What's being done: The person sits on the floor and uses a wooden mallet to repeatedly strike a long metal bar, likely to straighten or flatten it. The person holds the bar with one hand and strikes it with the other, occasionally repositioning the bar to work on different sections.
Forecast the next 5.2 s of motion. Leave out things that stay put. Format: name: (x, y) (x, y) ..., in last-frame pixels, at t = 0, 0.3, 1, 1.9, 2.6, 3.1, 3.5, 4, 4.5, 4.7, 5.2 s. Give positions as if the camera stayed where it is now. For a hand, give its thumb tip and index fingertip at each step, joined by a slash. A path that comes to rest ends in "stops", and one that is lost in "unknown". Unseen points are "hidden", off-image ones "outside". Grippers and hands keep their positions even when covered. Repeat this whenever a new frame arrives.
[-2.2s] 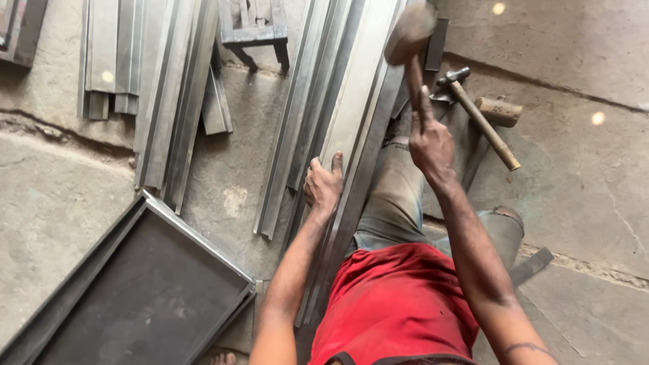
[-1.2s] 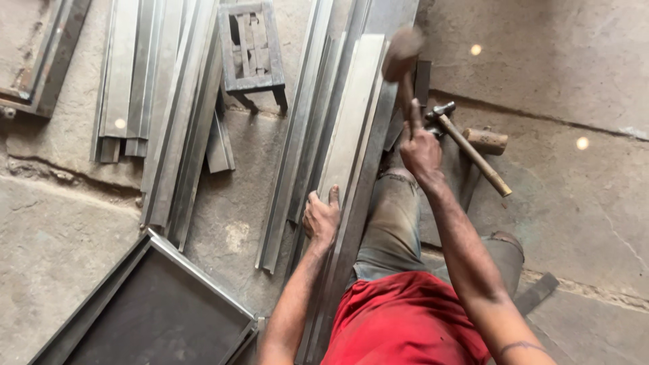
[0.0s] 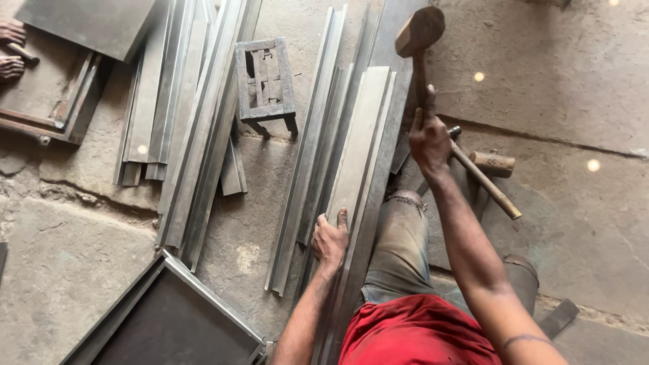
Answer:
wooden mallet: (420, 39) (414, 40) (471, 178) (478, 162) (472, 161) (475, 163) (475, 169) (468, 168) (424, 144) (416, 120) (364, 99)
sheet metal channel: (355, 164) (353, 163) (332, 155) (197, 165) stops
sheet metal channel: (324, 154) (324, 154) (324, 154) (324, 154) (324, 154) (311, 136) (318, 133) (355, 140) (357, 126) (347, 161) (344, 123)
left hand: (344, 208)/(322, 215) (344, 209)/(321, 215) (330, 235)/(289, 224) (310, 168)/(286, 158) (320, 208)/(307, 202) (315, 196)/(308, 204) (320, 173)/(321, 178) (350, 214)/(344, 205) (357, 183)/(328, 174) (354, 172)/(331, 166) (363, 164)/(341, 156)
right hand: (418, 109)/(419, 99) (417, 106)/(427, 83) (461, 218)/(477, 209) (460, 197)/(464, 200) (454, 193)/(456, 197) (455, 197)/(459, 201) (455, 203)/(458, 208) (451, 203)/(456, 211) (454, 221)/(458, 199) (444, 209)/(445, 175) (394, 150)/(386, 116)

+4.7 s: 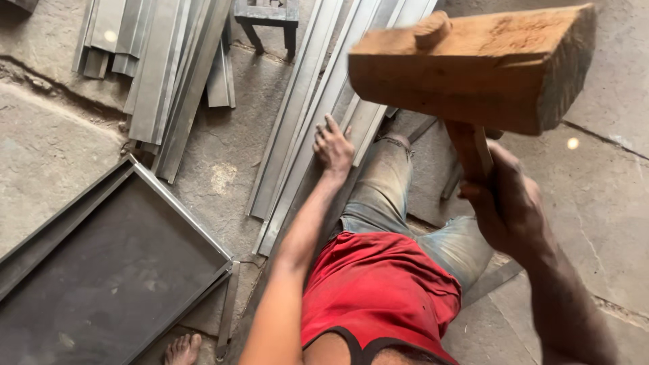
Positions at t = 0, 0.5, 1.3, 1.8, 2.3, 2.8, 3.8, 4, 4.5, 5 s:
wooden mallet: (469, 79) (425, 37) (385, 76) (444, 63) (443, 51) (483, 42) (454, 10) (458, 13) (467, 19) outside
sheet metal channel: (370, 112) (385, 67) (373, 80) (354, 110) (362, 106) (369, 109) (379, 99) (381, 90) (380, 96) (381, 96)
left hand: (349, 126)/(325, 114) (359, 119)/(337, 105) (352, 122)/(339, 112) (337, 143)/(317, 134) (345, 137)/(324, 129) (349, 138)/(322, 125) (367, 97)/(345, 95) stops
right hand: (471, 186)/(483, 150) (440, 110)/(451, 65) (413, 156)/(419, 121) (457, 189)/(475, 148) (446, 112)/(462, 75) (479, 93)/(481, 65) (457, 18)/outside outside (458, 31)/(476, 6) (468, 11)/outside

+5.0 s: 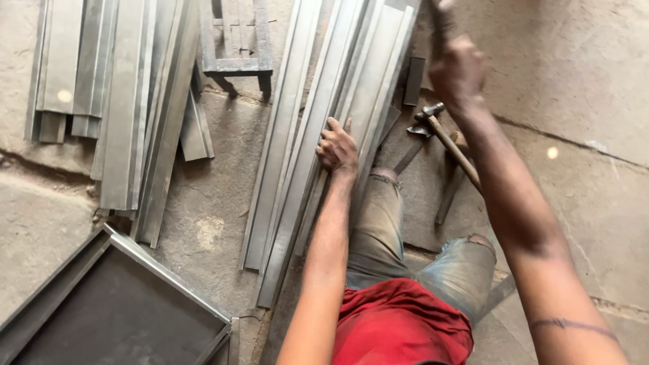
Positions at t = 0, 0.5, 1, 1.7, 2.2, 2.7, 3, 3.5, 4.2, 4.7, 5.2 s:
wooden mallet: (442, 18) (386, 42) (336, 126) (319, 174) (458, 225) (501, 238) (538, 255) (497, 231) (372, 140) (358, 124) (455, 114)
sheet metal channel: (363, 117) (362, 105) (342, 153) (339, 132) (370, 100) (374, 119) (359, 103) (368, 88) (338, 150) (343, 141) (350, 111)
left hand: (349, 123)/(328, 122) (350, 101)/(328, 101) (312, 182)/(295, 174) (319, 174)/(297, 167) (390, 125)/(361, 105) (394, 132)/(363, 111) (382, 95)/(360, 78) (351, 128)/(326, 97) (325, 157)/(311, 149) (328, 154)/(314, 149) (341, 135)/(313, 119)
right hand: (448, 34)/outside (431, 108)/(434, 72) (399, 189)/(392, 154) (390, 231)/(385, 202) (445, 284)/(442, 275) (466, 287)/(462, 283) (473, 295)/(480, 283) (449, 287)/(454, 274) (394, 213)/(399, 184) (389, 195)/(376, 158) (456, 162)/(474, 134)

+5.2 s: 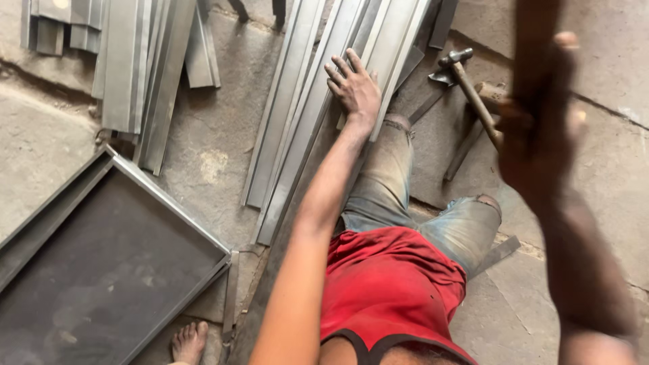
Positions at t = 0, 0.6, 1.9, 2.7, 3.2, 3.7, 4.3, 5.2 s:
wooden mallet: (537, 30) (585, 16) outside outside outside outside outside outside
sheet metal channel: (387, 46) (382, 70) (374, 77) (379, 74) (375, 82) (377, 70) (374, 67) (370, 67)
left hand: (372, 73)/(345, 51) (365, 90)/(337, 74) (378, 51)/(355, 51) (379, 52)/(353, 51) (376, 56)/(351, 57) (380, 47)/(348, 34) (353, 105)/(328, 94) (349, 92)/(330, 94)
right hand: (519, 95)/(560, 54) (499, 91)/(514, 55) (467, 56)/(464, 33) outside outside (537, 2)/outside (471, 99)/(490, 52) (458, 39)/outside

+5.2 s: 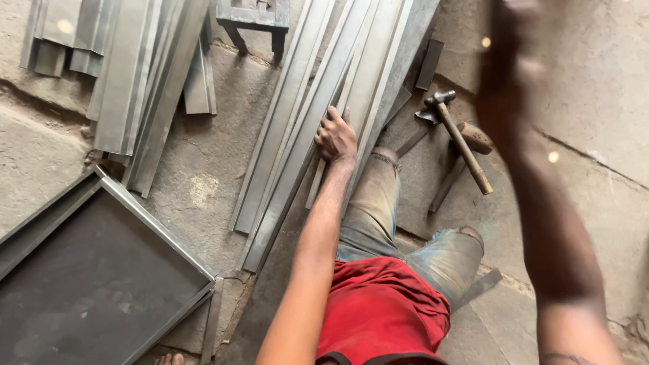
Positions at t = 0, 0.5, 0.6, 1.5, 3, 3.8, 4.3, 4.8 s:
wooden mallet: (502, 20) (401, 34) (388, 81) (449, 187) (409, 178) (400, 172) (402, 141) (414, 150)
sheet metal channel: (367, 86) (363, 91) (368, 105) (392, 98) (366, 82) stops
left hand: (347, 109)/(328, 110) (350, 104)/(332, 111) (351, 107)/(329, 106) (358, 173)/(324, 139) (373, 76)/(351, 95) (370, 82)/(349, 101) (366, 87)/(346, 106) (360, 89)/(342, 111)
right hand: (451, 61)/(462, 26) (445, 124)/(453, 90) (431, 156)/(436, 124) (430, 228)/(440, 222) (398, 233)/(405, 209) (403, 230)/(417, 208) (403, 217)/(416, 190) (406, 213)/(425, 197)

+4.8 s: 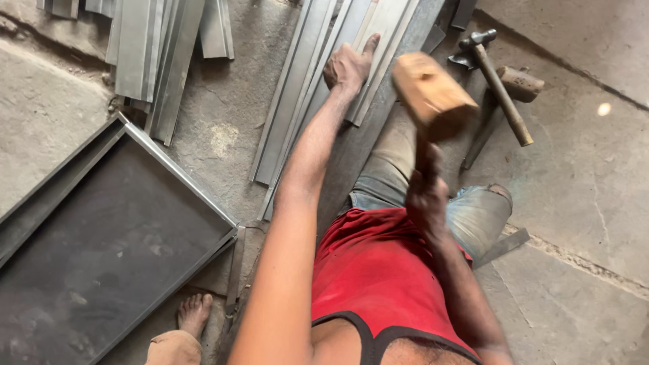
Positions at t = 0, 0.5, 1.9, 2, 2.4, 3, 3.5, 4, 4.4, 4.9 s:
wooden mallet: (433, 99) (427, 84) (462, 74) (414, 69) (408, 71) (422, 68) (440, 47) (436, 73) (406, 65) (424, 58)
sheet metal channel: (380, 35) (381, 36) (381, 49) (375, 47) (375, 49) (373, 47) (364, 55) (365, 55) (361, 57) (360, 64)
left hand: (378, 41)/(358, 67) (371, 46)/(351, 69) (361, 70)/(340, 88) (360, 70)/(339, 89) (357, 75)/(336, 91) (366, 42)/(349, 64) (360, 51)/(343, 65) (357, 55)/(340, 68) (354, 60)/(337, 72) (350, 74)/(333, 81)
right hand: (420, 171)/(441, 152) (418, 163)/(437, 136) (433, 146)/(464, 121) (417, 146)/(438, 116) (406, 142)/(424, 112) (413, 151)/(432, 125) (420, 143)/(441, 116) (416, 144)/(441, 118) (407, 141)/(428, 111) (413, 141)/(432, 115)

